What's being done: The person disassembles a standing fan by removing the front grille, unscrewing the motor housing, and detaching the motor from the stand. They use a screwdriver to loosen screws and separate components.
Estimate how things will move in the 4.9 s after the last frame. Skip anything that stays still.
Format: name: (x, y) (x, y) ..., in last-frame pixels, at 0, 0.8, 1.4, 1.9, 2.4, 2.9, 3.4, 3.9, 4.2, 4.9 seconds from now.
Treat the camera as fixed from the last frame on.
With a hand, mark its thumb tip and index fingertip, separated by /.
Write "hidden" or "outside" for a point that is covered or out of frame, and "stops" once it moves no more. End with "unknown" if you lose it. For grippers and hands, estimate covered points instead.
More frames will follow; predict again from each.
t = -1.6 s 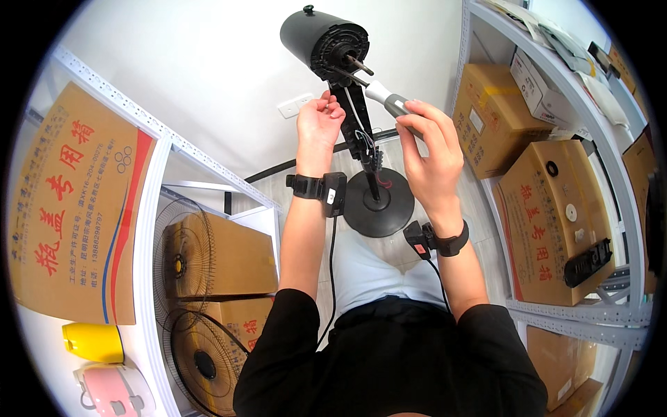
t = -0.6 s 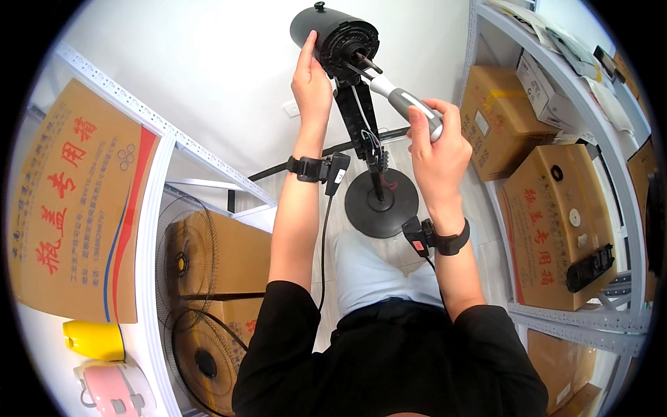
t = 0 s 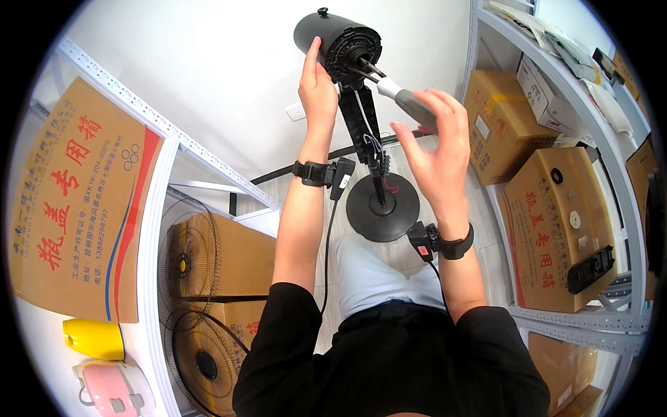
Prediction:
grey and white screwdriver: (400, 96) (394, 105) (392, 111) (393, 113) (393, 112) (395, 115) (396, 115) (407, 131) (414, 121) (403, 113)
left hand: (317, 63)/(316, 40) (350, 66)/(353, 87) (353, 71)/(373, 82) (359, 74)/(376, 90) (356, 74)/(365, 96) (359, 82)/(374, 92) (333, 74)/(357, 80) (339, 82)/(353, 89) (353, 95)/(358, 97) (357, 73)/(367, 71)
right hand: (411, 112)/(420, 95) (402, 127)/(417, 108) (399, 135)/(416, 116) (397, 132)/(418, 111) (395, 134)/(415, 112) (403, 126)/(416, 114) (402, 137)/(408, 125) (418, 154)/(425, 141) (420, 139)/(428, 130) (409, 127)/(420, 119)

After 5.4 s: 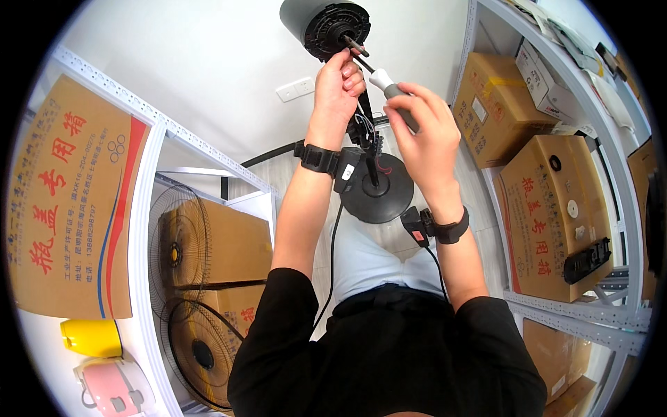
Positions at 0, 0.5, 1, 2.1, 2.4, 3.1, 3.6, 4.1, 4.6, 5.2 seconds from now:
grey and white screwdriver: (390, 90) (394, 93) (392, 93) (402, 82) (398, 80) (399, 86) (398, 86) (400, 85) stops
left hand: (346, 51)/(359, 50) (353, 48)/(365, 53) (353, 48)/(364, 51) (360, 46)/(371, 58) (360, 48)/(367, 63) (368, 51)/(377, 67) (365, 52)/(378, 66) (366, 53)/(376, 65) (362, 53)/(379, 62) (360, 57)/(378, 61)
right hand: (394, 110)/(398, 103) (404, 104)/(410, 102) (405, 102)/(408, 100) (410, 104)/(426, 90) (412, 110)/(417, 94) (407, 106)/(429, 85) (407, 109)/(429, 83) (410, 108)/(430, 86) stops

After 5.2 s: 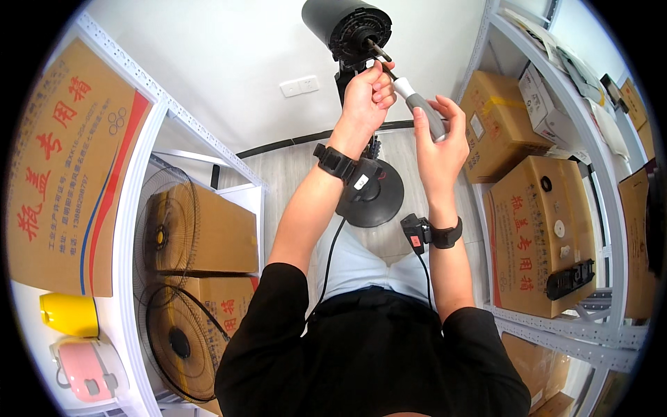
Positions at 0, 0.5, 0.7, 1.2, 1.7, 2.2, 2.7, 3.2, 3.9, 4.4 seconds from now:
grey and white screwdriver: (411, 96) (415, 99) (419, 104) (444, 119) (426, 65) (413, 47) (415, 49) (414, 50) (412, 48) (459, 90)
round black vented motor cover: (362, 34) (362, 34) (362, 34) (362, 34) (362, 34) (363, 41) (370, 48) (371, 48) (365, 51) (363, 56)
black cylindrical fan motor housing: (340, 20) (340, 20) (340, 20) (340, 20) (340, 20) (346, 18) (351, 20) (352, 22) (355, 22) (347, 28)
left hand: (374, 61)/(390, 66) (362, 60)/(377, 58) (359, 55)/(377, 54) (360, 80)/(368, 81) (319, 50)/(319, 41) (320, 33)/(323, 48) (328, 31)/(327, 52) (328, 29)/(328, 52) (323, 31)/(324, 51) (356, 120)/(359, 121)
right hand: (416, 112)/(438, 98) (422, 123)/(431, 110) (426, 128)/(436, 115) (455, 131)/(477, 122) (401, 41)/(407, 31) (381, 31)/(390, 30) (382, 35)/(395, 36) (380, 37)/(396, 40) (382, 43)/(397, 42) (437, 72)/(442, 83)

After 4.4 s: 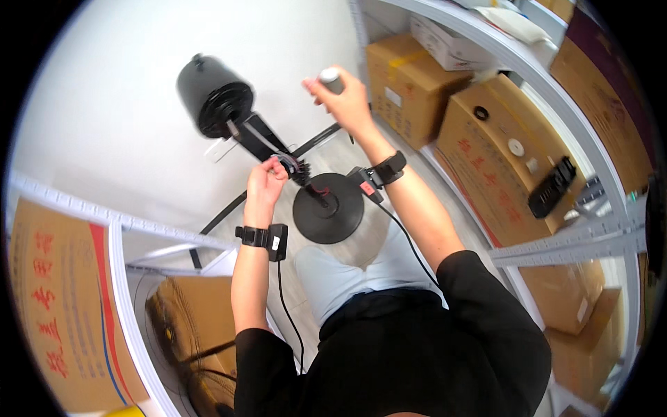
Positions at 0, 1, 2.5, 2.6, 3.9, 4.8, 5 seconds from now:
grey and white screwdriver: (335, 87) (350, 148) (345, 165) (345, 166) (346, 169) (350, 172) (336, 171)
left hand: (273, 158)/(276, 158) (363, 130)/(359, 127) (356, 154)/(355, 153) (356, 154)/(356, 154) (357, 159)/(356, 157) (362, 160)/(358, 160) (352, 164)/(346, 165)
right hand: (304, 84)/(317, 89) (374, 132)/(362, 131) (430, 77)/(433, 75) (429, 77)/(432, 75) (423, 74)/(427, 69) (411, 68)/(411, 64) (356, 68)/(352, 62)

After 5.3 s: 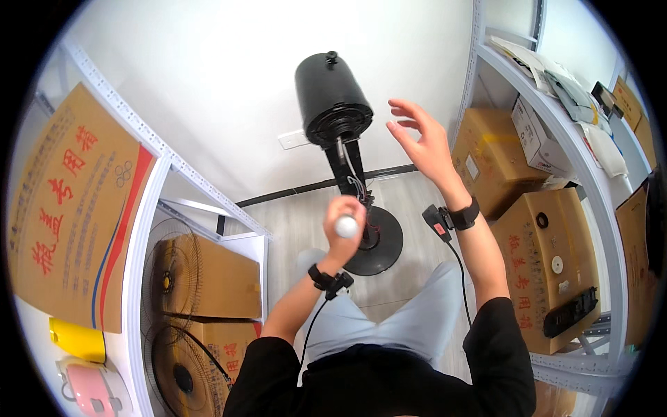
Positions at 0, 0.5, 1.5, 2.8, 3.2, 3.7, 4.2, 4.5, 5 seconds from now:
grey and white screwdriver: (346, 225) (321, 68) (324, 70) (298, 99) (317, 217) (403, 206) (439, 223) (431, 224) (431, 228)
round black vented motor cover: (340, 124) (330, 124) (336, 136) (344, 199) (390, 214) (445, 198) (493, 206) (546, 203) (550, 206)
left hand: (358, 206)/(353, 205) (331, 75)/(325, 69) (339, 75)/(329, 81) (316, 99)/(306, 95) (344, 182)/(342, 166) (415, 207)/(412, 188) (436, 224)/(457, 207) (427, 227)/(444, 214) (428, 229)/(443, 219)
right hand: (390, 125)/(392, 104) (347, 114)/(357, 93) (344, 125)/(359, 117) (347, 170)/(353, 164) (409, 174)/(416, 168) (469, 202)/(456, 201) (510, 216)/(507, 212) (551, 208)/(550, 210) (553, 211)/(554, 215)

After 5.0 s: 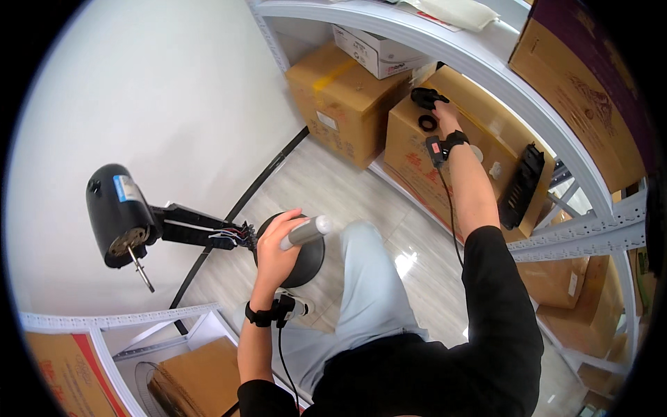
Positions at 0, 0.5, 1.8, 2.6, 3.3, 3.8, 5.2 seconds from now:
grey and white screwdriver: (299, 236) (275, 284) (133, 247) (133, 253) (112, 253) (116, 257) (125, 255)
round black vented motor cover: (427, 98) (412, 116) stops
black cylindrical fan motor housing: (120, 212) (120, 212) (115, 202) (113, 206) (115, 200) (109, 203) (118, 195)
left hand: (298, 237)/(303, 219) (266, 276)/(262, 265) (151, 248)/(136, 238) (146, 249)/(131, 238) (116, 248)/(115, 230) (113, 248)/(114, 230) (127, 244)/(113, 230)
right hand: (432, 101)/(437, 103) (276, 118)/(271, 90) (132, 217)/(125, 148) (132, 219)/(108, 142) (126, 217)/(130, 156) (120, 233)/(120, 158) (95, 168)/(100, 147)

